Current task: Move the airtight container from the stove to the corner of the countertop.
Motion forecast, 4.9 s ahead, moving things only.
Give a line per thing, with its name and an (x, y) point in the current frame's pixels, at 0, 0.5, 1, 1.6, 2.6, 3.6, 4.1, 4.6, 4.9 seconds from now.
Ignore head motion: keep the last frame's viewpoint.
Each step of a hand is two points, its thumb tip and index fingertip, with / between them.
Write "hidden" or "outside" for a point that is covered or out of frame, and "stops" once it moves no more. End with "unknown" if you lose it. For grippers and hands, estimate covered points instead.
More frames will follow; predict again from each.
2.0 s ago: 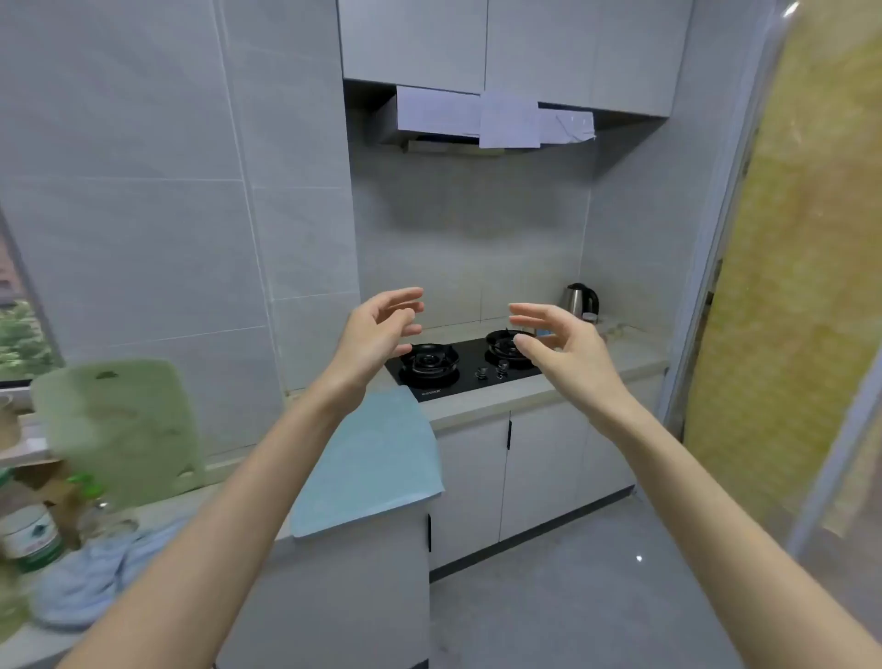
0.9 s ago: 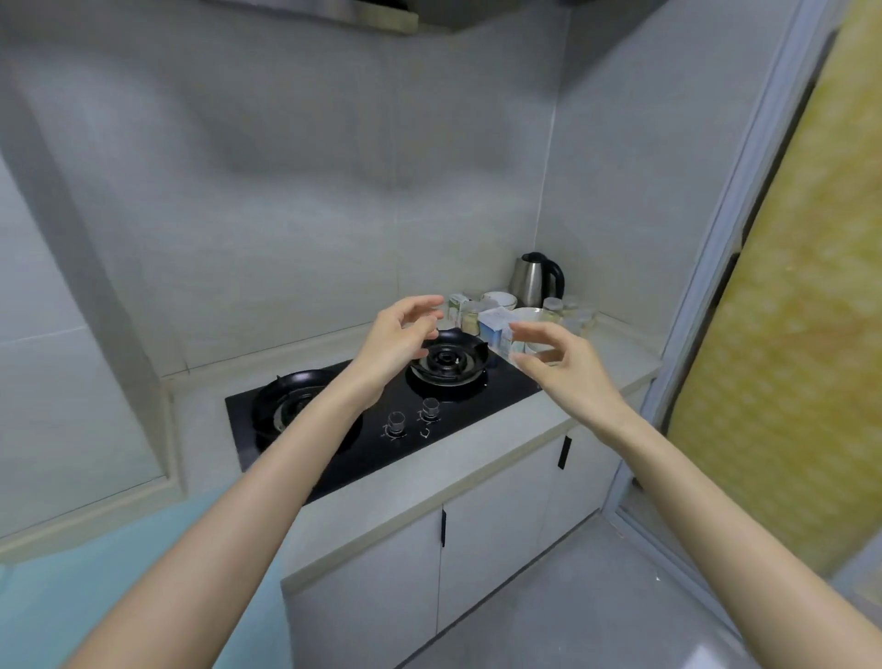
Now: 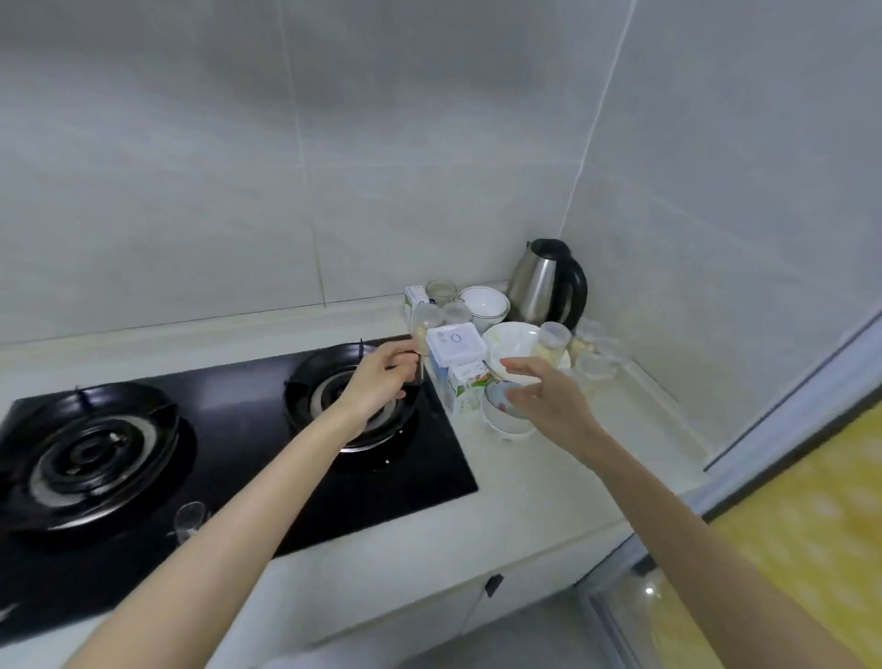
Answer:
blue plastic container with white lid: (456, 350) (456, 350) (457, 348) (437, 300) hidden hidden hidden hidden hidden
left hand: (411, 363)/(420, 345) (427, 326)/(429, 335) (422, 323)/(437, 329) (409, 284)/(418, 284) unknown
right hand: (512, 391)/(501, 363) (490, 339)/(489, 333) (484, 341)/(478, 336) (474, 283)/(465, 279) unknown

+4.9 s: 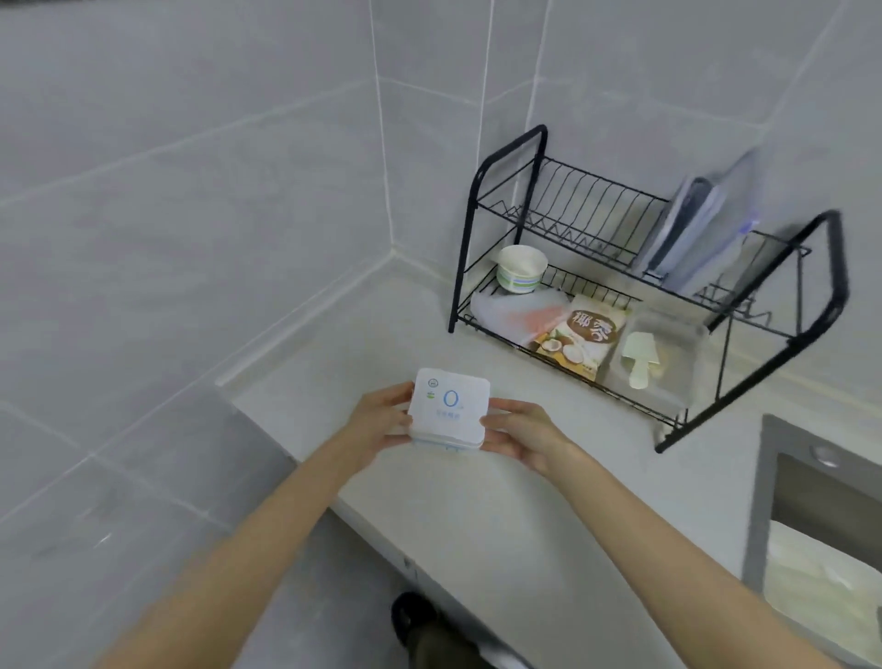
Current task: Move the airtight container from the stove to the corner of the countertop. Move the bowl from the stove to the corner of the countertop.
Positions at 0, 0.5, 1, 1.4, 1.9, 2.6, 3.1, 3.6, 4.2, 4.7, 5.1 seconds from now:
blue plastic container with white lid: (449, 410) (382, 297) stops
left hand: (405, 426)/(424, 387) (357, 294)/(370, 275) (362, 297)/(375, 273) (692, 516)/(745, 485) unknown
right hand: (484, 428)/(481, 410) (400, 317)/(398, 301) (434, 336)/(433, 321) (780, 650)/(786, 609) unknown

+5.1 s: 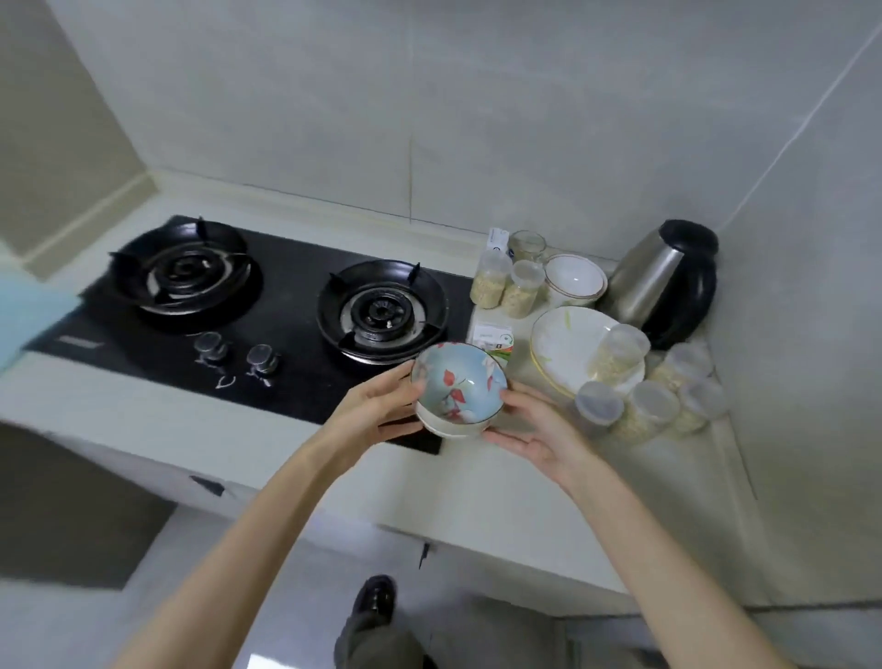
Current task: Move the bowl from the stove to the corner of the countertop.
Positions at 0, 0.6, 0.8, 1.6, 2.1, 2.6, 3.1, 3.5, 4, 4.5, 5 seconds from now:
blue floral bowl stack: (458, 389) outside outside hidden hidden hidden hidden hidden hidden hidden hidden
left hand: (427, 385)/(434, 363) outside outside unknown
right hand: (496, 395)/(489, 381) outside outside unknown

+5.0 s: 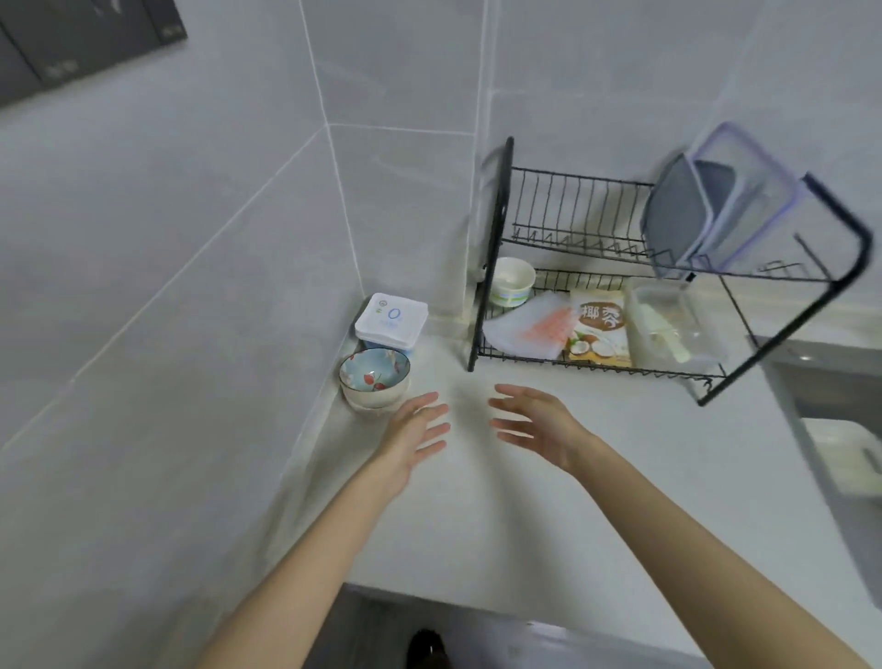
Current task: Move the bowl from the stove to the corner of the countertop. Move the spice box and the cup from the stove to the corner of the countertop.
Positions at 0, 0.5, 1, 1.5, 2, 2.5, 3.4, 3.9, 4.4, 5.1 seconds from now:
left hand: (437, 410)/(438, 397) outside outside unknown
right hand: (504, 403)/(494, 390) outside unknown

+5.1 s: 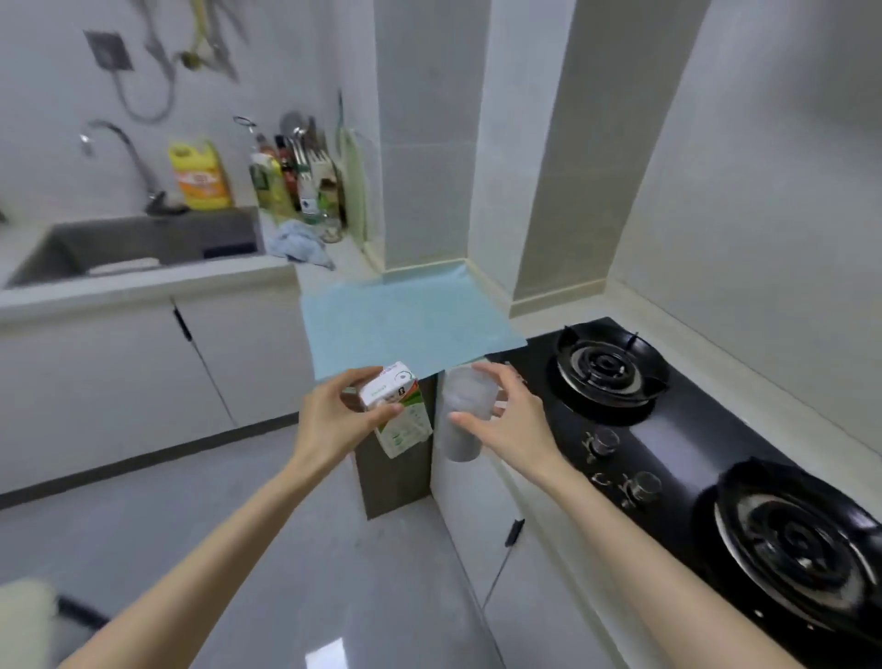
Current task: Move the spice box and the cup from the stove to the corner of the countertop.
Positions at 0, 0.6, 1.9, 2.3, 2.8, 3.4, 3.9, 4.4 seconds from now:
small white and green carton: (397, 408) (79, 335) outside outside outside outside outside outside
grey translucent lidded cup: (464, 412) (149, 312) outside outside outside outside outside outside
left hand: (401, 407)/(386, 370) (85, 336)/(56, 313) outside outside outside outside outside outside
right hand: (451, 416)/(470, 365) (139, 318)/(150, 278) outside outside outside outside outside outside

